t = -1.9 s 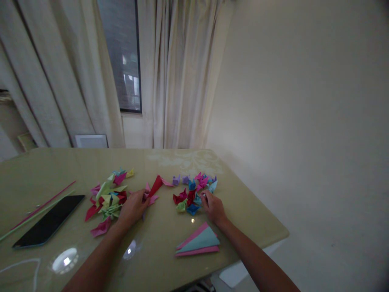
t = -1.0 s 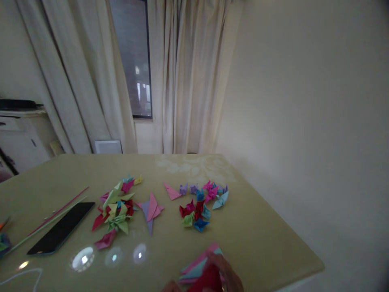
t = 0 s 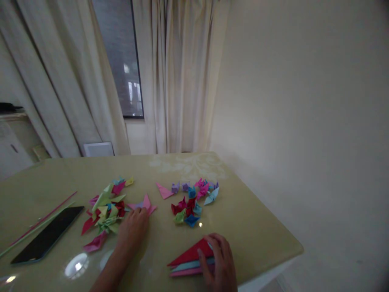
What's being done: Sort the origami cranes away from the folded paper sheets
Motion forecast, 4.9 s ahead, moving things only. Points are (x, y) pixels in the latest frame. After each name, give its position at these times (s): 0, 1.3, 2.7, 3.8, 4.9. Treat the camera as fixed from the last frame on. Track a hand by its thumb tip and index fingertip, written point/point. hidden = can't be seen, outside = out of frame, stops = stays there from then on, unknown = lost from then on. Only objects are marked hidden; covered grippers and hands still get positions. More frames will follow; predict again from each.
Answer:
red folded paper sheet: (193, 253) (173, 257) stops
pink folded paper sheet: (146, 203) (201, 254) (182, 261) (176, 260) (176, 260)
lavender folded paper sheet: (139, 205) (186, 235) outside (190, 260) (190, 245)
pink folded paper sheet: (152, 209) (152, 209) (152, 209) (151, 219) (196, 258)
left hand: (142, 215)/(144, 218) (179, 260)/(185, 263) unknown
right hand: (201, 251)/(202, 238) (218, 280)/(203, 253) (188, 290)/(185, 263) (201, 247)/(201, 239) (205, 234)/(207, 242)

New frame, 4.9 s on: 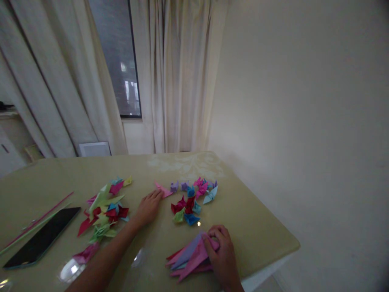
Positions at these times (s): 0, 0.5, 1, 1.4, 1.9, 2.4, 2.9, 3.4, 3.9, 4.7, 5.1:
pink folded paper sheet: (196, 256) (199, 256) (189, 250) (189, 248) (182, 252) hidden hidden hidden hidden hidden hidden
pink folded paper sheet: (164, 191) (160, 220) (159, 222) (156, 221) (189, 236) (194, 246) (187, 246) (192, 243) stops
pink origami crane: (86, 254) (86, 254) (86, 254) (86, 254) (86, 254) (86, 254) (86, 254) (100, 259) (112, 263) (206, 224) (211, 220)
small green origami crane: (101, 234) (101, 234) (101, 234) (101, 234) (101, 234) (101, 234) (101, 234) (101, 234) (101, 234) (109, 242) (104, 245)
left hand: (154, 203)/(163, 192) (152, 221)/(154, 220) (154, 222)/(149, 224) (146, 223)/(147, 224) (173, 233)/(180, 230) (187, 260)/(191, 242) (143, 229)/(145, 220) (108, 258)/(109, 255) (115, 261)/(114, 263) (116, 245)/(116, 234) (109, 247)/(109, 246)
right hand: (204, 233)/(206, 241) (210, 238)/(210, 247) (202, 238)/(203, 232) (202, 236)/(203, 234) (201, 245)/(201, 234) (203, 243)/(203, 230) (200, 240)/(199, 235) (204, 241)/(201, 236) (202, 244)/(199, 240) (208, 228)/(207, 230) (216, 218)/(216, 216)

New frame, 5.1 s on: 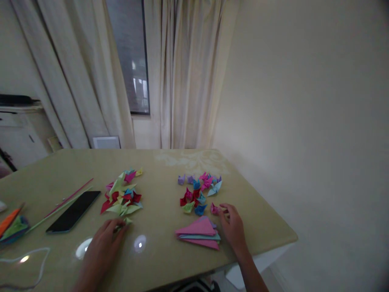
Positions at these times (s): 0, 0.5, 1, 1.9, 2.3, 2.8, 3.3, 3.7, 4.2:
small green origami crane: (123, 222) (183, 232) (215, 204) stops
pale green origami crane: (123, 208) (123, 208) (124, 211) (181, 201) (202, 173) (198, 176) stops
dark red origami crane: (136, 198) (136, 198) (136, 198) (136, 198) (146, 197) (159, 196) (183, 198) (186, 187) (189, 193)
blue origami crane: (129, 192) (129, 192) (129, 192) (129, 192) (129, 192) (129, 192) (129, 192) (162, 196) (166, 198)
left hand: (128, 225)/(126, 225) (173, 232)/(176, 230) (125, 212)/(128, 212) (176, 198)/(177, 196) (144, 195)/(141, 190) (161, 198)/(162, 185) (176, 213)/(181, 200) (163, 199)/(164, 189) (160, 203)/(167, 198)
right hand: (220, 207)/(219, 207) (188, 232)/(186, 232) (223, 202)/(222, 201) (184, 200)/(184, 200) (204, 172)/(204, 171) (194, 180)/(192, 181) (177, 204)/(175, 200) (191, 187)/(190, 187) (191, 187)/(190, 189)

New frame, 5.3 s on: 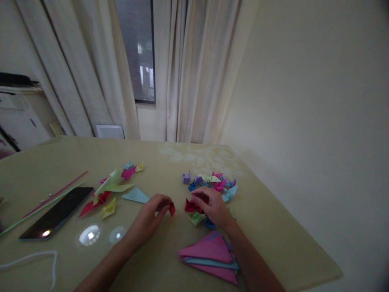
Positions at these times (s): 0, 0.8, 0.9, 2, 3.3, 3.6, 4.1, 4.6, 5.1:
dark red origami crane: (171, 208) (183, 181) stops
light blue folded paper sheet: (136, 195) (147, 199) (158, 197) (176, 219) (214, 243) stops
large pale green origami crane: (111, 183) (111, 183) (111, 183) (111, 183) (172, 194) (186, 209) (200, 162) stops
yellow origami crane: (109, 208) (109, 208) (109, 208) (109, 208) (109, 208) (109, 208) (140, 207) (163, 206) (180, 207)
left hand: (170, 206)/(170, 205) (138, 203)/(144, 194) (143, 204)/(150, 194) (177, 215)/(177, 214) (158, 196)/(160, 192) (170, 206)/(173, 199) (130, 199)/(136, 194) (167, 206)/(173, 200) (168, 213)/(169, 199)
right hand: (192, 199)/(190, 195) (197, 190)/(194, 184) (196, 191)/(194, 187) (169, 237)/(166, 205) (204, 229)/(211, 209) (188, 202)/(188, 197) (201, 165)/(199, 162) (178, 212)/(178, 196) (187, 197)/(183, 192)

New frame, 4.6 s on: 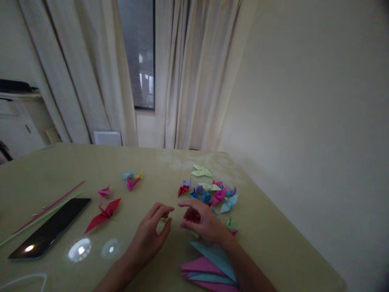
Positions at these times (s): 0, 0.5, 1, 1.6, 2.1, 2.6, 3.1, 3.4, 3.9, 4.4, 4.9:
yellow origami crane: (165, 217) (181, 217) (178, 216) (197, 202) (196, 212) (195, 222) stops
large red origami crane: (105, 214) (105, 214) (105, 214) (110, 203) (179, 226) (188, 209) (197, 173) stops
magenta origami crane: (132, 183) (132, 183) (132, 183) (132, 183) (132, 183) (132, 183) (139, 185) (165, 190) (198, 194) (199, 190) (185, 194)
small yellow origami crane: (139, 177) (139, 177) (139, 177) (139, 177) (139, 177) (139, 177) (139, 177) (139, 177) (139, 177) (144, 182) (150, 189)
left hand: (168, 217)/(174, 210) (168, 223)/(170, 208) (170, 217)/(174, 217) (117, 202)/(111, 198) (180, 227)/(183, 211) (169, 218)/(169, 199) (140, 186)/(140, 182) (167, 194)/(163, 187) (163, 191)/(161, 182) (151, 180)/(145, 172) (154, 187)/(149, 176)
right hand: (180, 224)/(179, 206) (188, 207)/(185, 202) (181, 219)/(181, 210) (201, 199)/(201, 195) (182, 232)/(181, 220) (192, 209)/(194, 210) (213, 186)/(213, 185) (202, 195)/(201, 192) (204, 193)/(203, 194) (209, 189)/(208, 191) (199, 196)/(197, 190)

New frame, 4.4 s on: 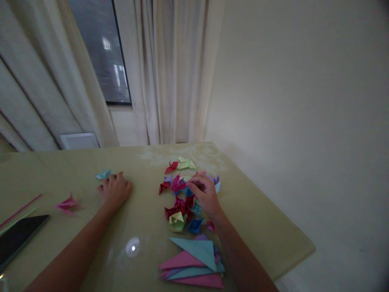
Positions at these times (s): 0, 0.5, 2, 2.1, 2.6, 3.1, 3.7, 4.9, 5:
magenta origami crane: (177, 185) (164, 191) (164, 191) (164, 191) (164, 191) (164, 191) (164, 191) (173, 190) (173, 188)
small yellow origami crane: (118, 185) (124, 192) (184, 205) stops
light blue origami crane: (103, 175) (103, 175) (118, 174) (119, 173) (119, 175) (145, 191) (148, 192) (165, 178) (166, 178)
left hand: (128, 181)/(121, 174) (130, 189)/(124, 177) (114, 179)/(112, 175) (116, 180)/(114, 176) (125, 182)/(123, 171) (140, 198)/(148, 185) (99, 192)/(105, 185) (174, 197)/(172, 176) (174, 198)/(172, 177)
right hand: (187, 182)/(187, 185) (178, 191)/(176, 186) (185, 188)/(191, 196) (184, 188)/(191, 196) (186, 184)/(193, 192) (182, 187)/(188, 196) (185, 183)/(191, 193) (202, 180)/(208, 172) (201, 182)/(207, 172)

